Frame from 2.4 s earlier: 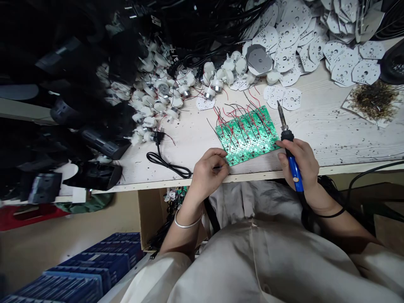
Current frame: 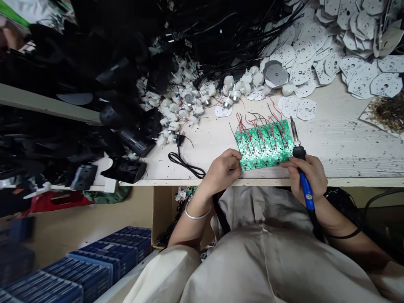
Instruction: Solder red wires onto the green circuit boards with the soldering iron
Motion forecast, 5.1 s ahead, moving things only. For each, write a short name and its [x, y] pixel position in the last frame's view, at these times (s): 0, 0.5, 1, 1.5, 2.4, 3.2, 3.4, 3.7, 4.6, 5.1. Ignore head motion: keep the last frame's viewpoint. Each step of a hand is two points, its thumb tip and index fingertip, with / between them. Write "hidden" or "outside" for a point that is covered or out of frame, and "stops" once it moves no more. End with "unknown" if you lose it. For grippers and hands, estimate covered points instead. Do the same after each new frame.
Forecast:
blue soldering iron: [304, 175] [299, 176] [298, 177] [296, 176] [297, 177] [298, 174] [296, 173] [295, 172] [308, 172] [313, 177]
bundled black cable: hidden hidden hidden hidden hidden hidden hidden hidden [192, 80] [188, 137]
left hand: [236, 170]/[238, 173] [236, 169]/[237, 173] [236, 169]/[237, 173] [236, 170]/[237, 173] [238, 149]/[232, 155] [241, 147]/[234, 155] [236, 150]/[231, 156] [244, 151]/[242, 155] [193, 77]/[203, 71] [230, 148]/[233, 141]
right hand: [288, 166]/[289, 159] [285, 166]/[284, 159] [286, 165]/[283, 159] [285, 166]/[281, 159] [285, 165]/[283, 159] [286, 165]/[284, 157] [284, 164]/[281, 156] [285, 162]/[282, 154] [296, 162]/[293, 157] [299, 166]/[299, 161]

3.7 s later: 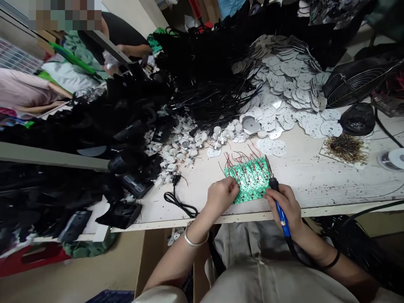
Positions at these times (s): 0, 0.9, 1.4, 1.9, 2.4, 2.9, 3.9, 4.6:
blue soldering iron: [278, 205] [288, 206] [292, 210] [261, 201] [239, 203] [240, 208] [253, 219] [261, 209]
bundled black cable: hidden [188, 139] [185, 180] [182, 182] [176, 191] [180, 191] [187, 191] [181, 195]
left hand: [234, 187]/[233, 191] [189, 139]/[197, 131] [221, 186]/[224, 179] [232, 186]/[233, 185] [228, 197]/[230, 197] [226, 202]/[231, 200] [233, 211]/[236, 210] [226, 192]/[227, 194]
right hand: [269, 196]/[264, 190] [278, 196]/[273, 192] [281, 199]/[278, 196] [248, 192]/[243, 188] [233, 194]/[229, 192] [230, 199]/[227, 197] [239, 210]/[237, 208] [251, 204]/[244, 197]

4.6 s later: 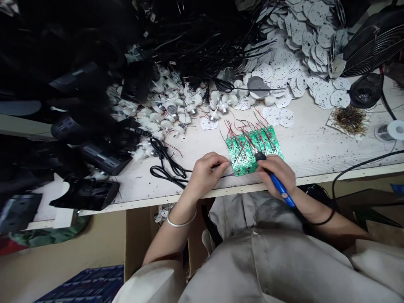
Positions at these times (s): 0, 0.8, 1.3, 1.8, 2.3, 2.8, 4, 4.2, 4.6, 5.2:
blue soldering iron: [273, 177] [267, 184] [269, 184] [277, 182] [278, 184] [279, 185] [275, 187] [279, 186] [293, 180] [288, 175]
bundled black cable: [174, 166] [172, 161] [175, 160] [179, 160] [184, 158] [191, 155] [191, 156] [189, 155] [190, 154] [193, 153]
right hand: [260, 173]/[255, 165] [253, 175]/[252, 175] [253, 175]/[252, 174] [263, 173]/[260, 170] [262, 175]/[260, 173] [263, 176]/[262, 175] [260, 179]/[257, 177] [264, 177]/[262, 175] [277, 175]/[277, 167] [274, 167]/[273, 159]

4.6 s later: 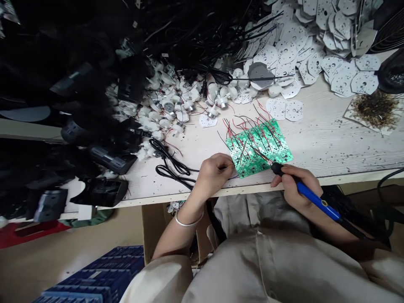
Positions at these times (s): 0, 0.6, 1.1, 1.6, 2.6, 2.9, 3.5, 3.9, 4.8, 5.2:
blue soldering iron: [298, 184] [293, 179] [288, 168] [290, 169] [290, 166] [296, 168] [298, 168] [311, 178] [279, 177] [276, 177]
bundled black cable: hidden hidden hidden hidden [141, 141] [171, 146] [184, 151] [180, 156] stops
left hand: [229, 166]/[234, 170] [229, 168]/[233, 171] [229, 141]/[220, 148] [242, 137]/[239, 128] [144, 140]/[148, 130] [208, 157]/[212, 150] [244, 143]/[244, 144] [233, 151]/[232, 154] [232, 150]/[232, 155] [235, 153]/[233, 156]
right hand: [280, 177]/[280, 169] [277, 168]/[276, 161] [276, 161]/[277, 148] [277, 162]/[283, 150] [281, 164]/[282, 151] [287, 162]/[287, 149] [287, 161]/[287, 148] [290, 173]/[294, 159] [264, 168]/[257, 165] [260, 168]/[254, 166]

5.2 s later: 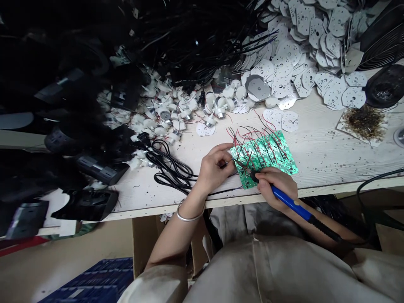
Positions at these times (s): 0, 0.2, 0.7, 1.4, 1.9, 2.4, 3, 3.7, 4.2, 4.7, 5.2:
blue soldering iron: [275, 190] [272, 192] [283, 194] [285, 192] [283, 186] [278, 184] [279, 185] [288, 184] [313, 178] [309, 184] [307, 185]
bundled black cable: [177, 166] [178, 165] [181, 166] [180, 167] [181, 166] [180, 167] [181, 168] [183, 167] [187, 165] [189, 166] [195, 166]
left hand: [233, 163]/[232, 166] [232, 163]/[231, 166] [232, 163]/[231, 166] [231, 163]/[231, 166] [232, 159]/[233, 161] [230, 163]/[231, 165] [231, 163]/[230, 165] [231, 163]/[230, 164] [231, 162]/[229, 165] [232, 162]/[229, 164] [245, 165]/[245, 168]
right hand: [260, 181]/[253, 179] [258, 183]/[253, 180] [268, 185]/[261, 180] [270, 180]/[264, 176] [266, 176]/[262, 172] [263, 174]/[257, 172] [264, 174]/[257, 171] [274, 177]/[269, 168] [297, 171]/[302, 160] [293, 173]/[290, 167] [291, 175]/[289, 168]

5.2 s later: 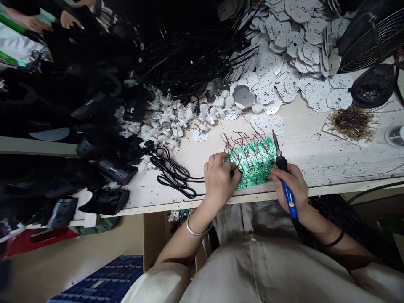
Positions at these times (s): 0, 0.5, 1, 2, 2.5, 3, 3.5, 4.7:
blue soldering iron: [286, 186] [285, 187] [286, 186] [283, 186] [285, 186] [292, 187] [294, 186] [268, 192]
bundled black cable: hidden hidden hidden hidden [177, 76] [190, 151] [189, 155] [178, 157]
left hand: [234, 168]/[235, 171] [227, 164]/[230, 155] [239, 173]/[236, 179] unknown
right hand: [274, 176]/[268, 170] [272, 176]/[267, 171] [274, 176]/[269, 170] [273, 176]/[269, 169] [274, 176]/[271, 170] [281, 177]/[280, 171] [282, 176]/[278, 170] [257, 182]/[248, 177]

